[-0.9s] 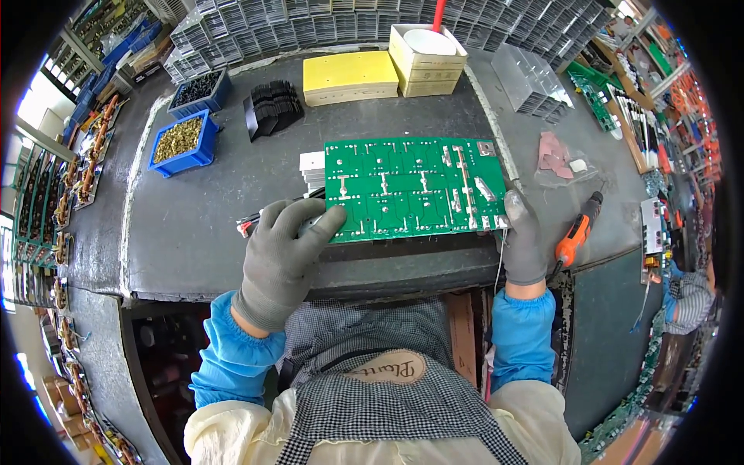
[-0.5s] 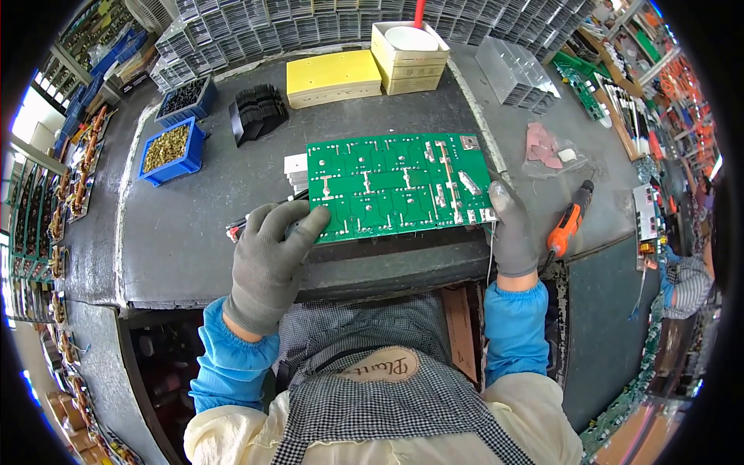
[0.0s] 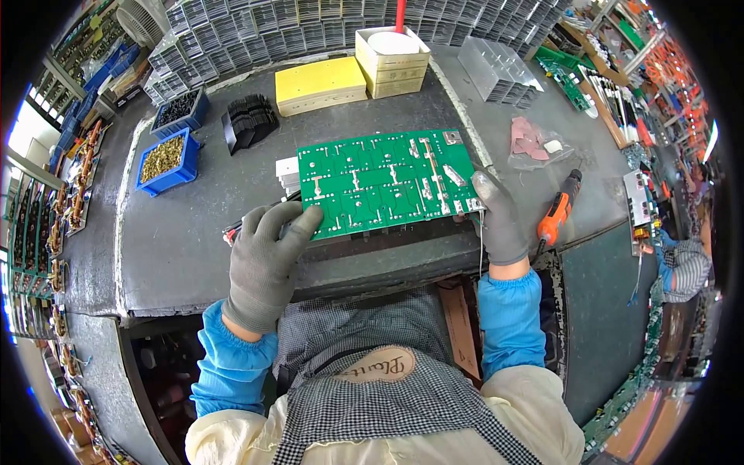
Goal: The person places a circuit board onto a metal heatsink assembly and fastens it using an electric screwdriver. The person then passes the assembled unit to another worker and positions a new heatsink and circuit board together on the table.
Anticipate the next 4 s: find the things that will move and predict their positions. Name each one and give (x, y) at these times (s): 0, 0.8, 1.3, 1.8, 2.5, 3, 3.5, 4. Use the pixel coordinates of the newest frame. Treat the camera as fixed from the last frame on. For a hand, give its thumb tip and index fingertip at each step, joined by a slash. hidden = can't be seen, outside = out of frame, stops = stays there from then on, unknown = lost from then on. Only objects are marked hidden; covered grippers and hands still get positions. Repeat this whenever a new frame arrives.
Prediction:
left hand: (291, 245)/(316, 209) (325, 258)/(322, 210) (293, 243)/(296, 201) (173, 167)/(176, 147) (134, 149)/(139, 137) (270, 105)/(291, 94) (345, 163)/(355, 155) (358, 177)/(368, 158)
right hand: (481, 172)/(453, 164) (313, 290)/(317, 244) (323, 280)/(327, 256) (325, 282)/(333, 262) (320, 285)/(327, 267) (312, 284)/(327, 273) (310, 287)/(326, 275) (570, 192)/(560, 165)

